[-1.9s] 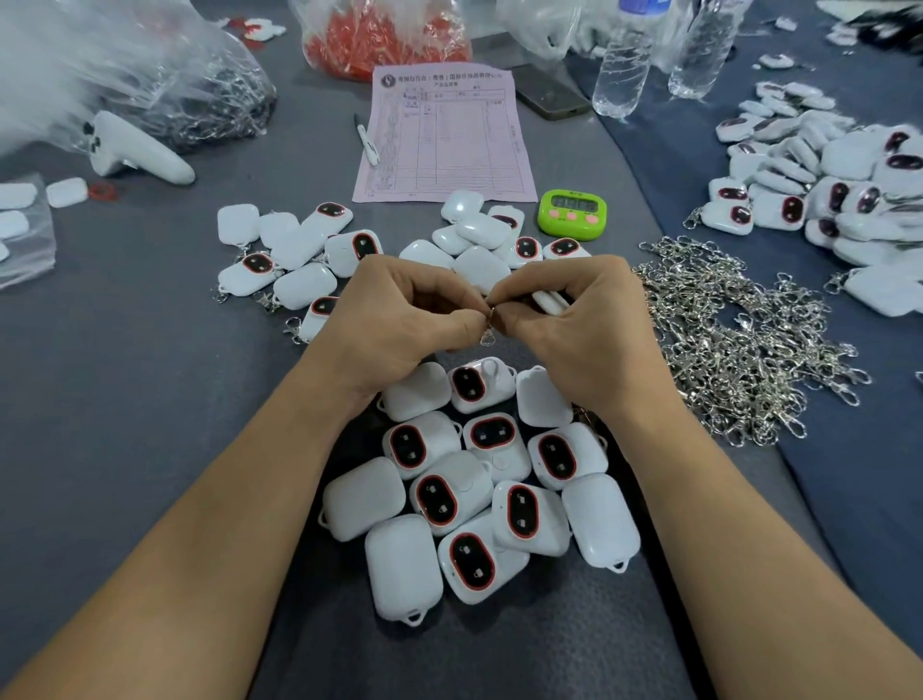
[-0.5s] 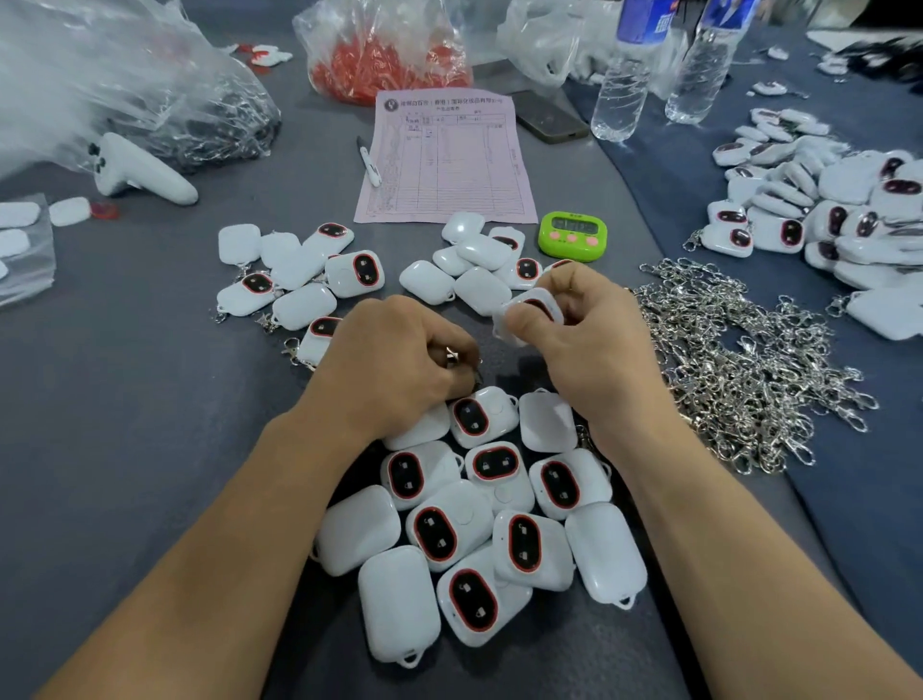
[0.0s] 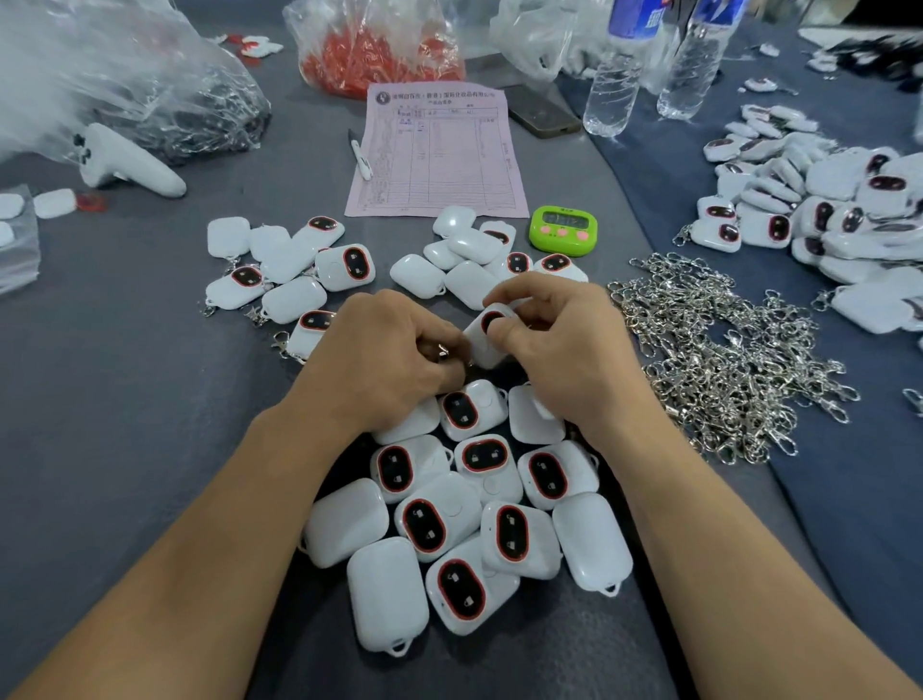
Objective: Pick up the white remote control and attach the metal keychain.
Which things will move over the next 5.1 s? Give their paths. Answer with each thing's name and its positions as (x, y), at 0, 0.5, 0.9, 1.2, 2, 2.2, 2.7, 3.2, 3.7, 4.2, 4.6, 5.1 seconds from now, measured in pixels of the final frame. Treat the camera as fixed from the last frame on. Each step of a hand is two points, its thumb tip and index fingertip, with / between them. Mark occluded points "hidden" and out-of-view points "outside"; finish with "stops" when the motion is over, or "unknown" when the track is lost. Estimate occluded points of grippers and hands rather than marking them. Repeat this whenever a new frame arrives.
white remote control: (490, 333) (490, 334) (494, 337) (490, 334) (502, 324) (499, 330) (507, 300) (505, 302) (496, 300) (506, 294) (503, 296) (481, 311)
metal keychain clasp: (446, 352) (449, 356) (445, 353) (439, 345) (459, 358) (456, 373) (467, 341) (468, 307) hidden hidden hidden hidden
left hand: (464, 368)/(488, 341) (459, 370)/(478, 351) (470, 364)/(489, 337) (465, 353)/(460, 352) (480, 331)/(467, 332) (477, 354)/(470, 342) (482, 298)/(481, 322) (474, 314)/(480, 309) (464, 326)/(459, 342) (469, 307)/(479, 327) (469, 306)/(475, 336) (443, 330)/(432, 349)
right hand: (493, 317)/(487, 310) (493, 314)/(490, 312) (500, 320)/(499, 317) (499, 320)/(503, 320) (508, 318)/(507, 307) (505, 314)/(505, 304) (510, 293)/(509, 283) (512, 294)/(510, 287) (508, 287)/(508, 287) (514, 288)/(513, 281) (517, 287)/(514, 279) (495, 298)/(501, 292)

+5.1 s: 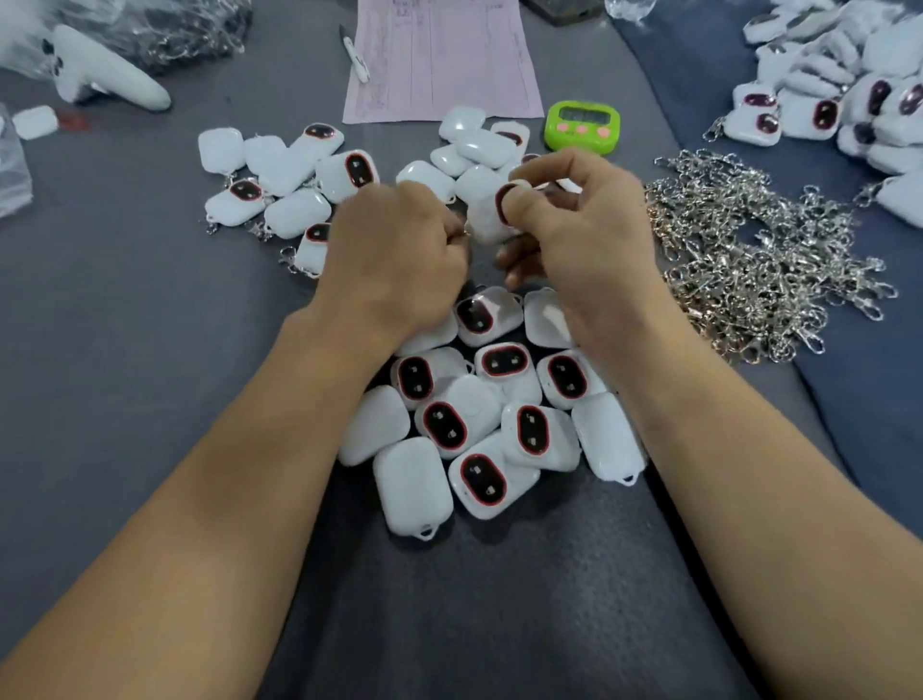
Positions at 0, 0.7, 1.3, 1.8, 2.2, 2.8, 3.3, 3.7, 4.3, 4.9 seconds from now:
white remote control: (495, 212) (507, 193) (428, 184) (360, 176) (303, 169) stops
white remote control: hidden hidden (566, 189) (597, 209) (585, 221) (564, 243) (574, 247) (563, 237) (571, 215) (566, 214)
metal keychain clasp: hidden hidden hidden hidden hidden (523, 225) (515, 209) (505, 215) (508, 231) (504, 226)
left hand: (454, 237)/(443, 259) (465, 210)/(439, 255) (383, 202)/(380, 136) (387, 203)/(370, 140) (470, 233)/(490, 203) (537, 242)/(534, 229) (501, 227)/(508, 212) (501, 216)/(507, 212) (498, 227)/(507, 214) (497, 235)/(506, 227)
right hand: (509, 199)/(515, 191) (522, 182)/(519, 164) (557, 221)/(557, 176) (615, 230)/(572, 192) (612, 231)/(598, 231) (527, 213)/(529, 180) (528, 213)/(538, 180) (512, 212)/(514, 194) (521, 212)/(508, 210) (516, 213)/(499, 209)

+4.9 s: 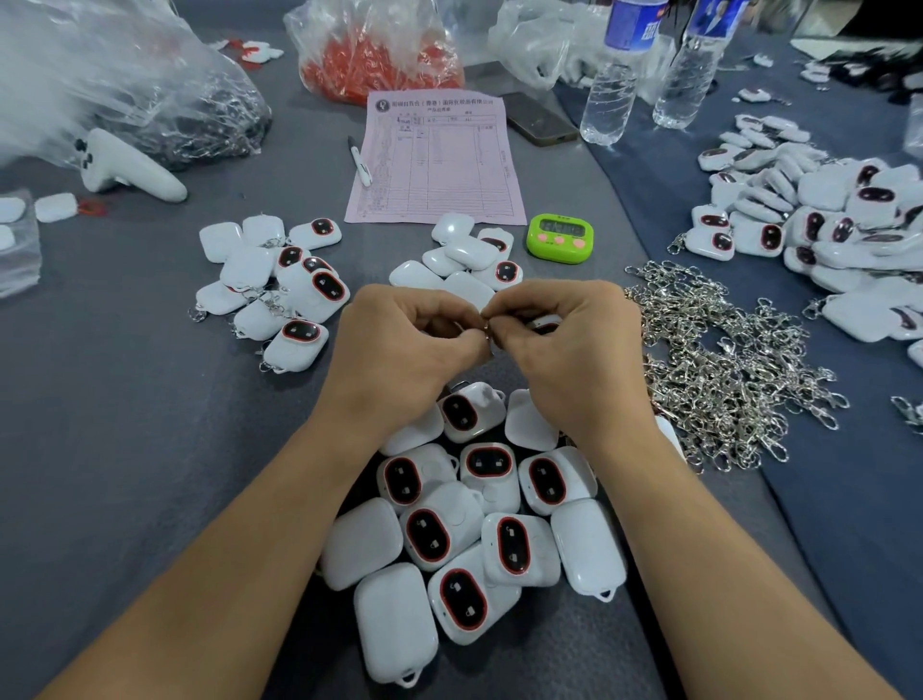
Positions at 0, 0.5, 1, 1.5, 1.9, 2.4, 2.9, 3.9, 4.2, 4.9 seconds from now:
white remote control: (544, 326) (541, 344) (502, 332) (503, 336) (498, 336) (524, 316) (526, 348) (519, 373) (521, 376) (507, 338)
metal keychain clasp: (487, 332) (433, 338) (451, 347) (453, 348) (454, 340) (457, 329) (478, 334) (477, 349) (478, 346) (450, 347)
left hand: (480, 339)/(488, 334) (448, 343)/(450, 341) (464, 360)/(482, 342) (471, 357)/(479, 350) (480, 350)/(467, 350) (455, 344)/(457, 343) (468, 343)/(478, 343) (472, 347)/(485, 341) (472, 358)/(481, 348) (474, 359)/(479, 347)
right hand: (499, 319)/(482, 318) (520, 328)/(499, 306) (496, 339)/(501, 306) (504, 342)/(492, 313) (489, 341)/(482, 319) (520, 332)/(512, 298) (486, 336)/(474, 331) (483, 337)/(471, 331) (478, 345)/(471, 334) (497, 341)/(494, 319)

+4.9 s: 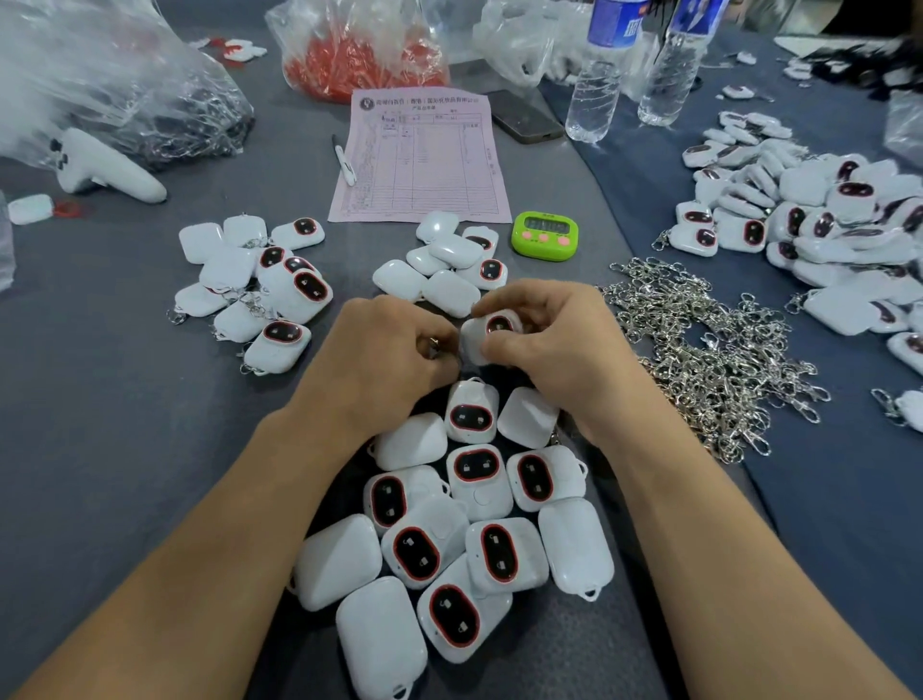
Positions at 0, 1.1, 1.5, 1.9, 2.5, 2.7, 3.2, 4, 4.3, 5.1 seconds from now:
white remote control: (490, 336) (485, 338) (503, 327) (495, 321) (494, 313) (508, 307) (501, 304) (499, 306) (505, 301) (410, 276)
metal keychain clasp: (434, 346) (433, 342) (468, 332) (462, 330) (461, 323) (473, 307) hidden hidden (474, 335) (374, 276)
left hand: (458, 358)/(463, 346) (460, 350)/(453, 345) (471, 333)/(472, 327) (462, 333)/(432, 358) (461, 323)/(452, 348) (471, 312)/(453, 340) (463, 327)/(458, 341) (463, 328)/(461, 344) (474, 316)/(487, 344) (373, 278)/(365, 306)
right hand: (481, 340)/(477, 317) (481, 332)/(471, 320) (506, 325)/(483, 313) (494, 312)/(478, 299) (494, 304)/(479, 288) (508, 295)/(493, 279) (498, 289)/(485, 277) (502, 295)/(483, 276) (512, 291)/(489, 274) (504, 308)/(490, 269)

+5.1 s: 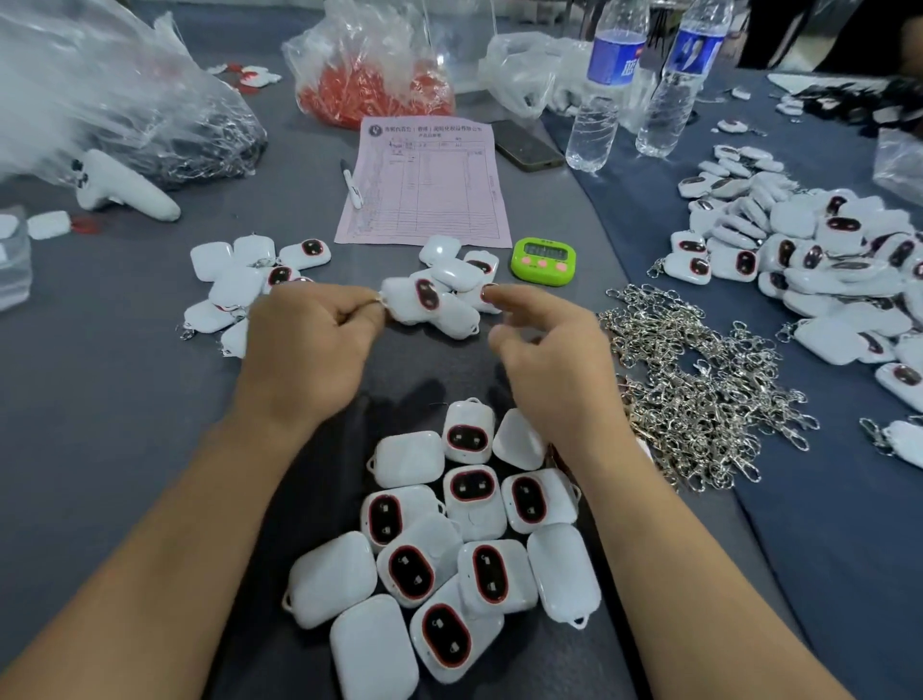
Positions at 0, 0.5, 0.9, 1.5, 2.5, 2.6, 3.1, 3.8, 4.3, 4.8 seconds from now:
white remote control: (412, 299) (333, 329) (312, 326) (282, 323) stops
metal keychain clasp: (378, 299) (329, 305) (291, 310) (233, 317) stops
white remote control: (454, 316) (465, 336) (512, 345) (569, 355) (586, 357) (584, 359) hidden hidden (597, 356) (550, 356)
metal keychain clasp: hidden hidden hidden hidden hidden hidden hidden hidden (553, 368) (507, 365)
left hand: (376, 300)/(368, 326) (313, 298)/(325, 266) (312, 316)/(332, 311) (411, 347)/(430, 335) (423, 353)/(450, 343) (426, 354)/(453, 344) (432, 358)/(459, 345) (429, 359)/(459, 348) (422, 356)/(454, 351) (438, 361)/(466, 354)
right hand: (502, 332)/(489, 293) (468, 343)/(462, 308) (523, 358)/(488, 323) (576, 369)/(562, 362) (546, 380)/(561, 375) (545, 381)/(558, 381) (541, 372)/(559, 376) (551, 374)/(567, 378) (560, 380)/(564, 379) (517, 361)/(515, 363)

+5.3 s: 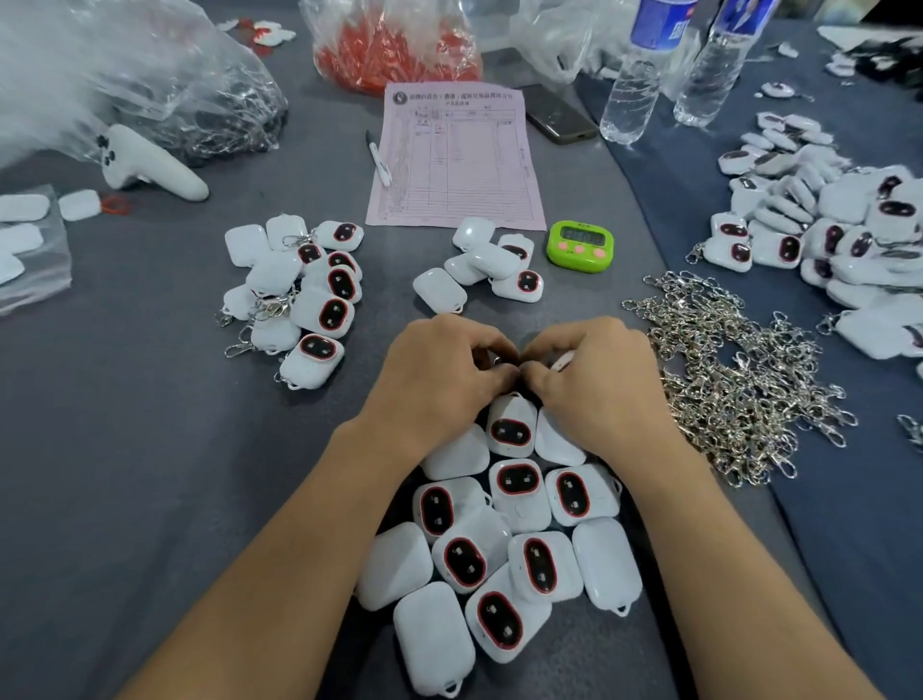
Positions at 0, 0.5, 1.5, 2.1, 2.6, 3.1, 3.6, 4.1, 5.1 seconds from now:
white remote control: (562, 361) (569, 344) (572, 342) (567, 351) (559, 353) (581, 336) (531, 321) (516, 334) (523, 346)
metal keychain clasp: (508, 361) (512, 348) (501, 332) (508, 366) (504, 363) (444, 346) (477, 361) (474, 357) (476, 351)
left hand: (519, 367)/(523, 356) (502, 333)/(512, 324) (499, 345)/(499, 334) (508, 354)/(508, 345) (499, 367)/(505, 357) (463, 345)/(460, 343) (489, 368)/(495, 351) (492, 366)/(500, 356) (507, 355)/(497, 354)
right hand: (520, 364)/(518, 365) (517, 334)/(513, 340) (510, 337)/(512, 329) (519, 344)/(517, 342) (515, 347)/(508, 345) (575, 334)/(563, 296) (518, 332)/(523, 305) (506, 344)/(506, 332) (509, 367)/(513, 343)

